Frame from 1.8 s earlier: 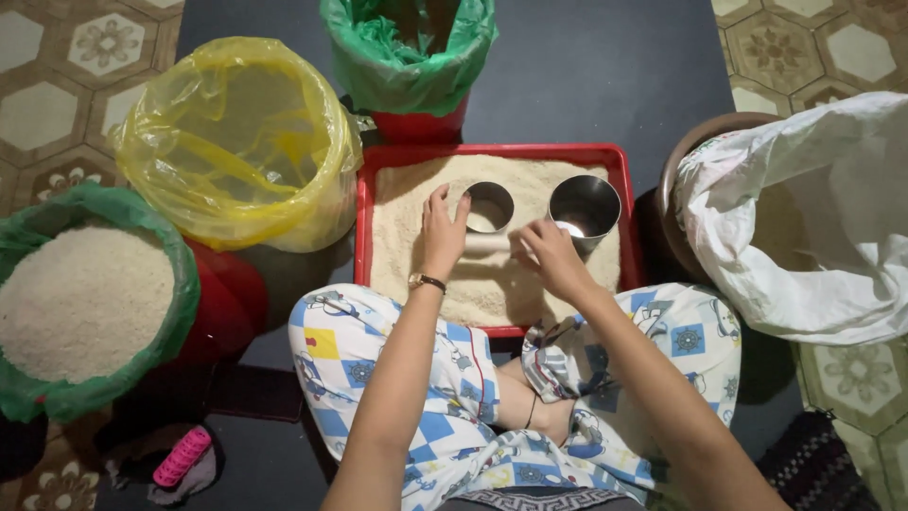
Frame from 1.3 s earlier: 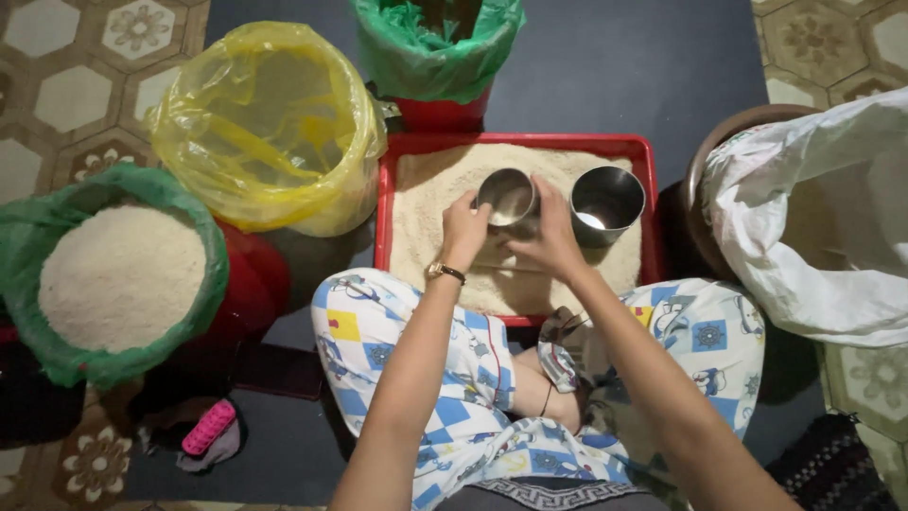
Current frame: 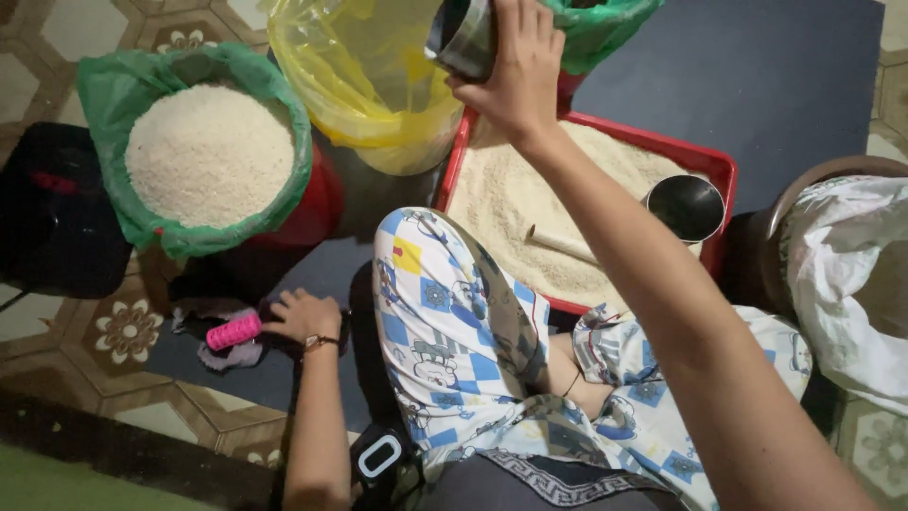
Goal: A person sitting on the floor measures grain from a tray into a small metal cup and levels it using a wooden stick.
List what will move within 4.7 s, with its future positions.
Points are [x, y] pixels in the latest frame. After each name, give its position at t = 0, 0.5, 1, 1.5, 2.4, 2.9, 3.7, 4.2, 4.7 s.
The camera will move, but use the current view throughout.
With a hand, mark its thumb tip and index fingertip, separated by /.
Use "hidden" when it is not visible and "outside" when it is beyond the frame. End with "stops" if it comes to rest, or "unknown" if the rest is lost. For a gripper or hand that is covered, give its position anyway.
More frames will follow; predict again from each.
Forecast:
small metal cup: [465, 35] [581, 121] [646, 217] [637, 234] [601, 217] [558, 189] [565, 194] [582, 207] [586, 200]
large dark metal cup: [684, 210] [684, 210] [684, 210] [684, 210] [684, 210] [646, 217] [670, 210] [656, 232] [687, 217]
green-lined red bucket full of rice: [210, 153] [218, 149] [268, 183] [287, 217] stops
left hand: [325, 297]/[300, 296] [312, 185]/[288, 174] [345, 241]/[331, 245] [366, 278]/[343, 266] [605, 229]/[597, 212] [548, 177]/[539, 167] [566, 195]/[544, 174] [585, 223]/[573, 198] [586, 228]/[598, 207]
right hand: [457, 77]/outside [536, 150]/[613, 91] [602, 233]/[677, 191] [602, 240]/[674, 199] [618, 249]/[664, 197] [645, 224]/[694, 212] [625, 231]/[695, 195] [639, 241]/[693, 231] [655, 235]/[731, 219]

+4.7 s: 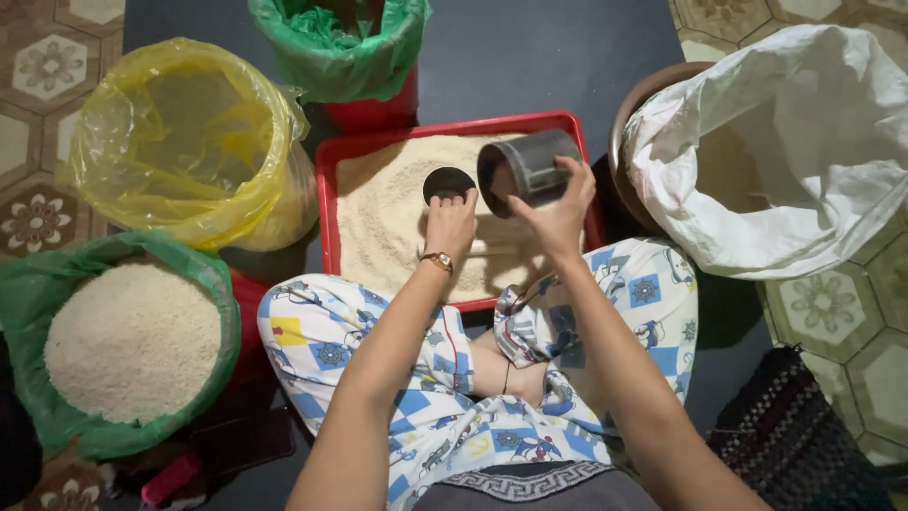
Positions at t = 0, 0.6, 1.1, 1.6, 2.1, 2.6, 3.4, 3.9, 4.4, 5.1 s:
small metal cup: [448, 193] [449, 195] [449, 195] [449, 195] [449, 195] [454, 194] [206, 203] [134, 182] outside [329, 144]
large dark metal cup: [528, 172] [491, 142] [544, 185] [536, 184] [539, 184] [537, 183] [536, 184] [531, 184] stops
wooden stick: [480, 247] [480, 247] [483, 224] [426, 171] [458, 239] stops
left hand: [469, 215]/[469, 193] [466, 256]/[463, 253] [474, 237]/[472, 215] [432, 188]/[424, 169] [483, 222]/[476, 193] [481, 216]/[436, 161] [249, 205]/[82, 210] [177, 209]/[98, 127] [107, 156]/[96, 114] [367, 150]/[417, 117]
right hand: [507, 200]/[557, 159] [485, 195]/[497, 141] [552, 180]/[586, 172] [559, 178]/[575, 183] [562, 177]/[575, 184] [563, 179]/[578, 185] [561, 182]/[572, 184] stops

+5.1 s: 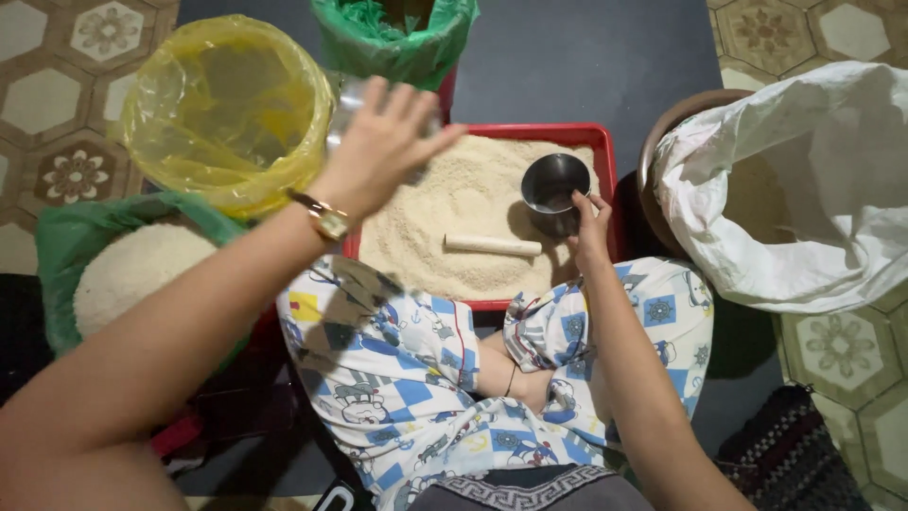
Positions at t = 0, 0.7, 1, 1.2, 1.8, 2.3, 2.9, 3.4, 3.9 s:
small metal cup: [366, 135] [529, 213] [501, 206] [487, 204] [487, 214] [483, 213] stops
large dark metal cup: [555, 193] [553, 173] [574, 181] stops
left hand: [401, 145]/[454, 116] [571, 246]/[621, 224] [559, 230]/[590, 205] [549, 227]/[578, 203] [545, 233]/[578, 201] [544, 232]/[581, 198] [541, 231]/[568, 205] [543, 225]/[566, 198] [537, 228]/[567, 190]
right hand: [579, 196]/[590, 195] [576, 202]/[603, 186] [561, 196]/[603, 170] [543, 206]/[576, 172] [521, 248]/[537, 195] [529, 241]/[548, 191] [522, 240]/[539, 196] stops

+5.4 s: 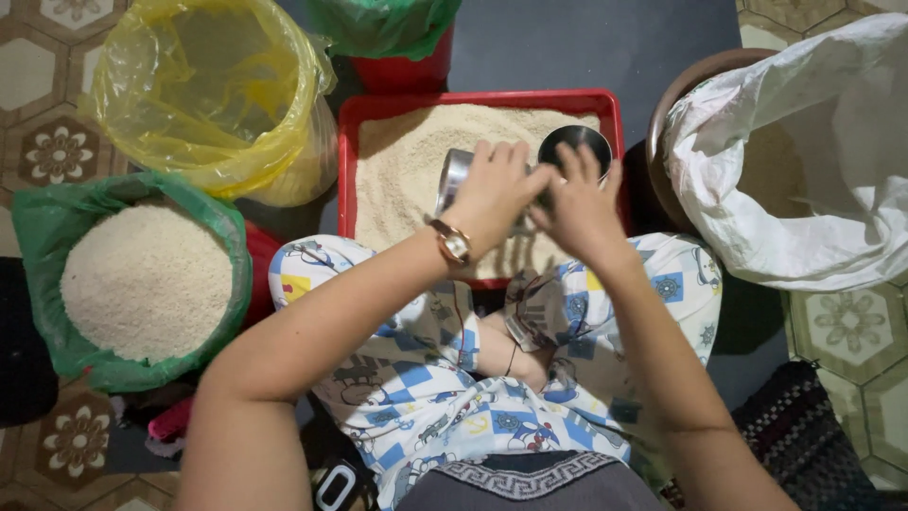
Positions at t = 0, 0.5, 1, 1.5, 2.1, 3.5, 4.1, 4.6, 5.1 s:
small metal cup: [463, 182] [419, 173] [416, 159] [420, 169] [447, 181] [472, 179] stops
large dark metal cup: [575, 160] [567, 161] [563, 151] [523, 171] [545, 164] [511, 130] [559, 166] [564, 182] [563, 182]
wooden stick: hidden [490, 224] [490, 224] [490, 224] [490, 224] [490, 224] [480, 225] [478, 158] [488, 175]
left hand: [508, 210]/[533, 162] [438, 165]/[426, 163] [413, 155]/[402, 151] [413, 159]/[405, 159] [463, 177]/[449, 167] [479, 233]/[480, 225] [492, 231]/[489, 216] [477, 169]/[473, 150] [481, 182]/[482, 166]
right hand: [536, 220]/[541, 170] [558, 196]/[569, 188] [546, 179]/[561, 175] [509, 198]/[548, 142] [517, 195]/[557, 152] [493, 183]/[520, 123] [532, 190]/[576, 150] [542, 190]/[591, 165] [533, 197]/[579, 166]

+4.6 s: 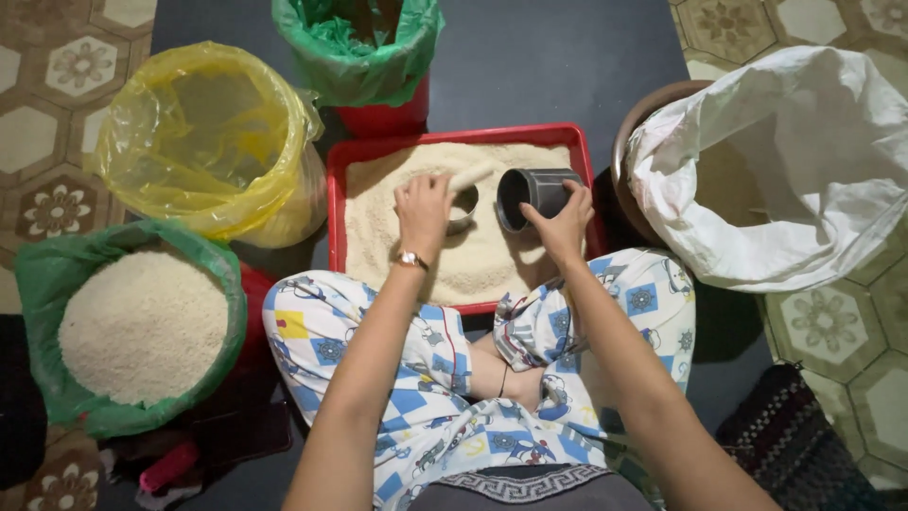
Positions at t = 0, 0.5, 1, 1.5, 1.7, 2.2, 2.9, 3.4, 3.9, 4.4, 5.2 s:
small metal cup: [458, 207] [458, 207] [453, 199] [453, 197] [442, 179] [291, 79] [212, 115] [431, 179] [399, 197] [435, 211] [444, 211]
large dark metal cup: [538, 199] [536, 199] [531, 196] [530, 197] [531, 199] [532, 196] [531, 196] [530, 196] [546, 181] [517, 193] [520, 201]
wooden stick: [457, 182] [467, 197] [467, 239] stops
left hand: [457, 193]/[453, 175] [462, 204]/[462, 190] [484, 219]/[431, 164] [478, 217]/[433, 171] [470, 191]/[413, 153] [245, 82]/[265, 87] [174, 148]/[202, 120] [449, 196]/[442, 190] [414, 194]/[402, 187] [439, 207]/[428, 201] [462, 225]/[449, 211]
right hand: [519, 209]/[562, 183] [511, 216]/[552, 184] [512, 215]/[550, 183] [511, 216]/[550, 184] [512, 216]/[550, 185] [512, 214]/[551, 183] [512, 215]/[550, 183] [506, 213]/[547, 181] [513, 208]/[552, 179] [489, 222]/[524, 190] [513, 208]/[555, 196]

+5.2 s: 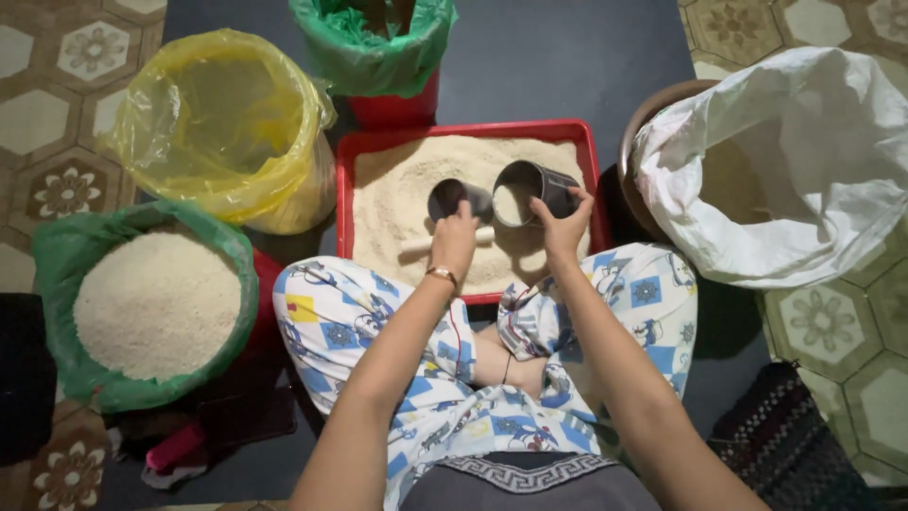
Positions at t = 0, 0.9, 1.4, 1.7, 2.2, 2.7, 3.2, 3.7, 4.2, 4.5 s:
small metal cup: [458, 203] [475, 208] [475, 208] [475, 208] [475, 208] [476, 206] [438, 188] [159, 190] [185, 173] [66, 104]
large dark metal cup: [535, 194] [514, 154] [554, 189] [546, 201] [548, 203] [547, 201] [548, 200] [544, 199] [545, 201] hidden
wooden stick: [447, 246] [447, 246] [464, 252] [468, 213] [486, 198] [475, 246] stops
left hand: [476, 218]/[463, 204] [463, 231]/[461, 214] [463, 259]/[458, 239] [462, 229]/[460, 209] [480, 204]/[479, 188] [498, 234]/[469, 181] [468, 204]/[408, 167] [218, 197]/[96, 151] [213, 210]/[168, 122] [135, 142]/[121, 64]
right hand: [527, 201]/[569, 190] [495, 199]/[522, 151] [531, 203]/[578, 178] [522, 224]/[560, 194] stops

